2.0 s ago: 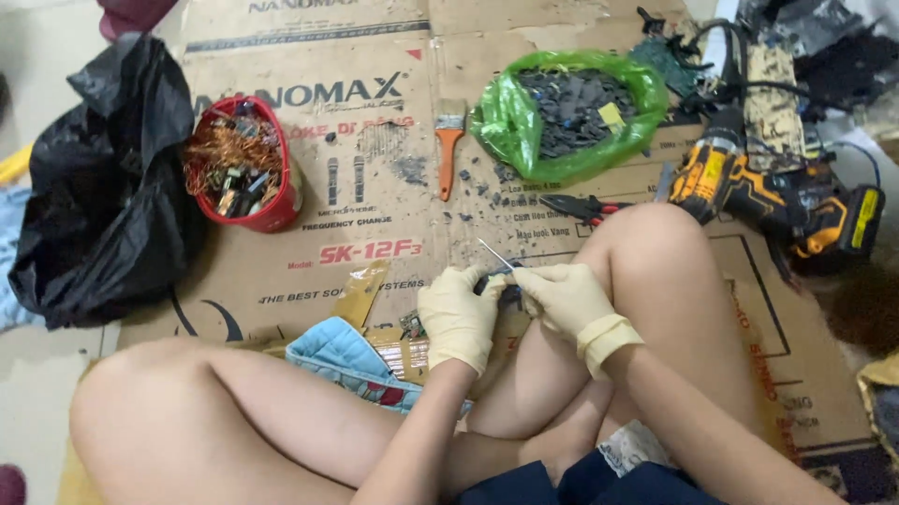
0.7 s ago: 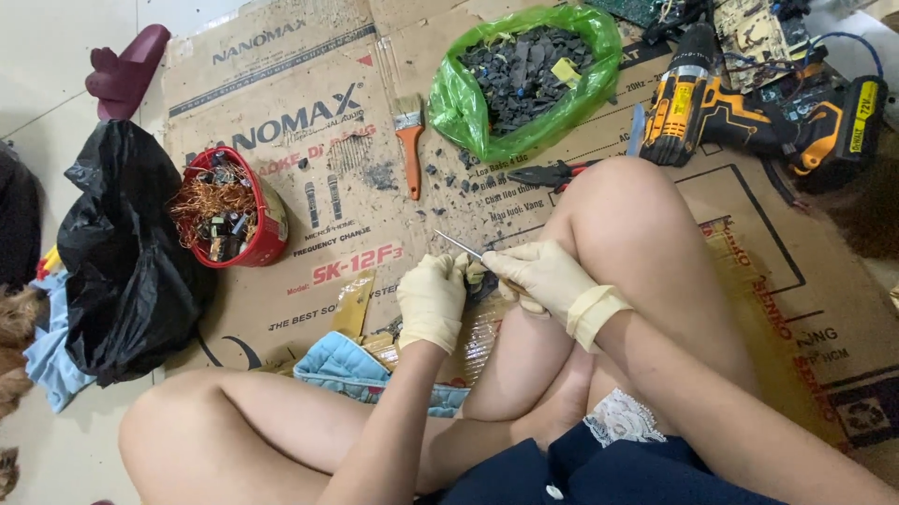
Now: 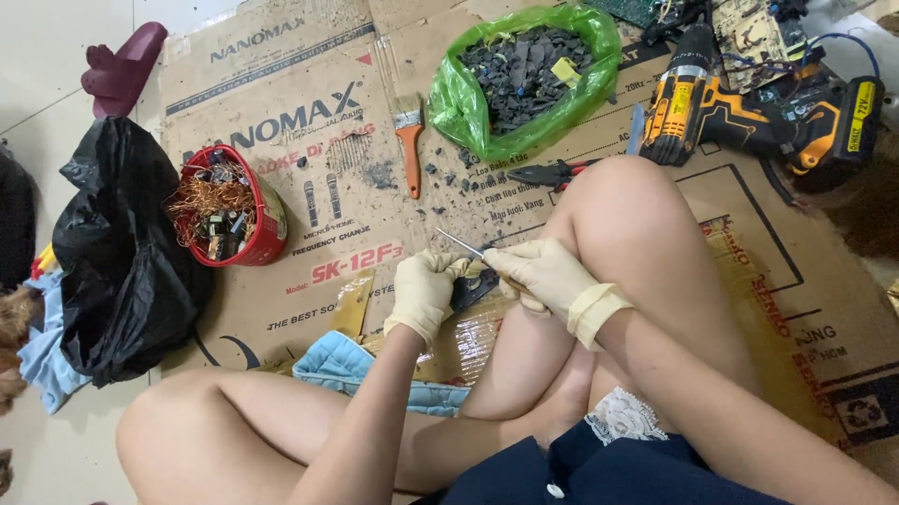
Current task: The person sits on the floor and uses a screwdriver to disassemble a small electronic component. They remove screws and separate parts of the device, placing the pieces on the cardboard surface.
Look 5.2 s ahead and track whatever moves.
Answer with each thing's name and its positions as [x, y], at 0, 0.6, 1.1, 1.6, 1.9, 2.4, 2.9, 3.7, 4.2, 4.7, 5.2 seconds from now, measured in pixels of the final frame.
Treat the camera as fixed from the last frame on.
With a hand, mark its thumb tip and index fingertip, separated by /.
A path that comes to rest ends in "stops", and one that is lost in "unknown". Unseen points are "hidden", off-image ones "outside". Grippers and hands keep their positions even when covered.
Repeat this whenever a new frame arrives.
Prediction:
small screwdriver: [480, 254] [479, 258] [484, 257] [506, 241] [516, 241] [502, 244] [479, 231] [463, 228] [498, 241] [489, 250] [486, 265]
small dark circuit board with yellow components: [471, 286] [474, 273] [468, 261] [479, 257] [477, 260] [475, 260] [478, 262] [466, 259] [470, 254] [475, 258] [471, 265]
left hand: [466, 270]/[465, 261] [457, 261]/[462, 262] [479, 276]/[451, 246] [489, 278]/[459, 247] [488, 282]/[456, 246] [487, 282]/[451, 242] [488, 284]/[454, 244] [479, 281]/[443, 243] [479, 284]/[450, 242] [482, 288]/[456, 243] [474, 297]/[452, 254]
right hand: [493, 252]/[496, 256] [491, 254]/[497, 258] [492, 255]/[501, 270] [514, 255]/[520, 254] [515, 255]/[516, 235] [512, 245]/[511, 240] [474, 208]/[491, 210] [468, 226]/[471, 223] [508, 242]/[509, 237] [490, 248]/[500, 244] [491, 270]/[492, 272]

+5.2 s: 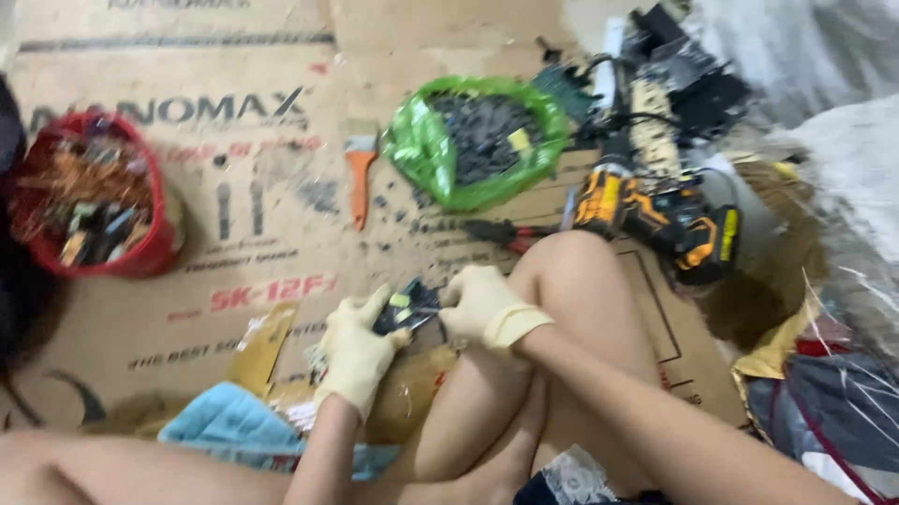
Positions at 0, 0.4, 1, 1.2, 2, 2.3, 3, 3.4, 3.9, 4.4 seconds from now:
small screwdriver: [440, 310] [435, 309] [427, 305] [424, 308] [419, 308] [429, 312] [424, 318] [420, 318] [432, 318] [432, 319]
right hand: [446, 315]/[443, 318] [446, 311]/[447, 303] [441, 306]/[445, 295] [441, 306]/[440, 297] [439, 306]/[438, 301] [439, 313]/[443, 318] [434, 332]/[440, 332] [424, 336]/[431, 329] [432, 326]/[438, 323] [434, 328]/[446, 333]

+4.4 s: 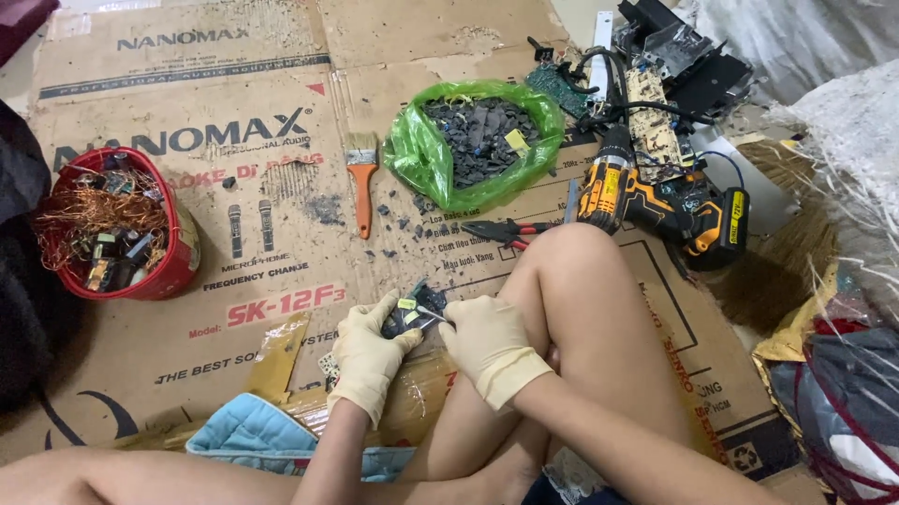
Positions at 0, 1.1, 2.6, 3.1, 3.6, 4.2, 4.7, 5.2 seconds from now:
small screwdriver: [441, 318] [436, 314] [482, 293] [459, 302] [449, 305] [445, 313] [447, 321] [448, 327]
small dark circuit board with yellow components: [414, 311] [414, 309] [422, 309] [427, 312] [431, 326] stops
left hand: [420, 337]/[397, 294] [423, 336]/[401, 295] [433, 347]/[399, 310] [441, 347]/[413, 312] [435, 359]/[401, 322] [431, 356]/[402, 317] stops
right hand: [443, 327]/[456, 332] [441, 323]/[451, 324] [485, 311]/[484, 292] [474, 302]/[478, 308] [464, 303]/[475, 305] [457, 312]/[466, 329] [448, 327]/[466, 339] [467, 354]/[467, 326]

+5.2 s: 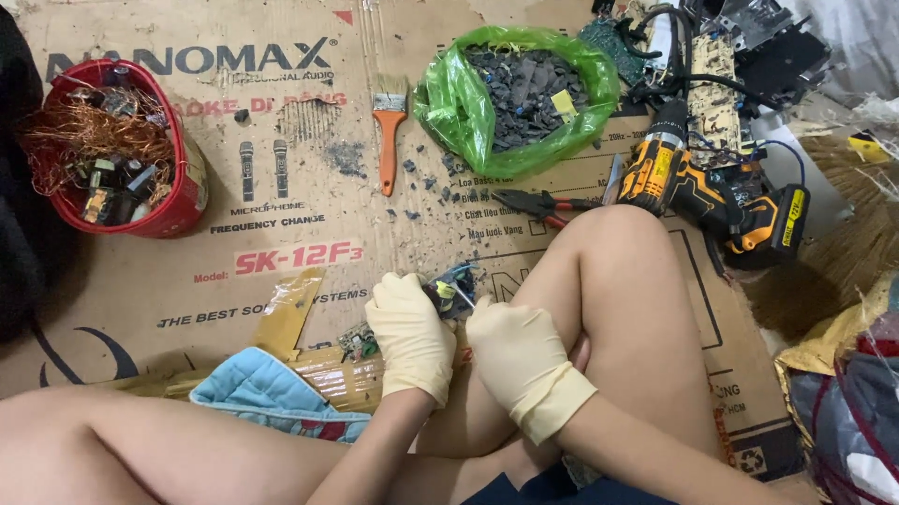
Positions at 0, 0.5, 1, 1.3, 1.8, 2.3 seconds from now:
small screwdriver: [471, 303] [470, 298] [467, 301] [464, 301] [460, 290] [452, 284]
left hand: [448, 328]/[421, 283] [449, 327]/[422, 284] [443, 320]/[417, 284] [441, 311]/[416, 287] [454, 296]/[418, 273] [442, 277]/[432, 270]
right hand: [488, 333]/[490, 304] [473, 300]/[488, 321] [480, 323]/[487, 316] [487, 326]/[489, 301] [478, 304]/[480, 284] [475, 300]/[473, 281]

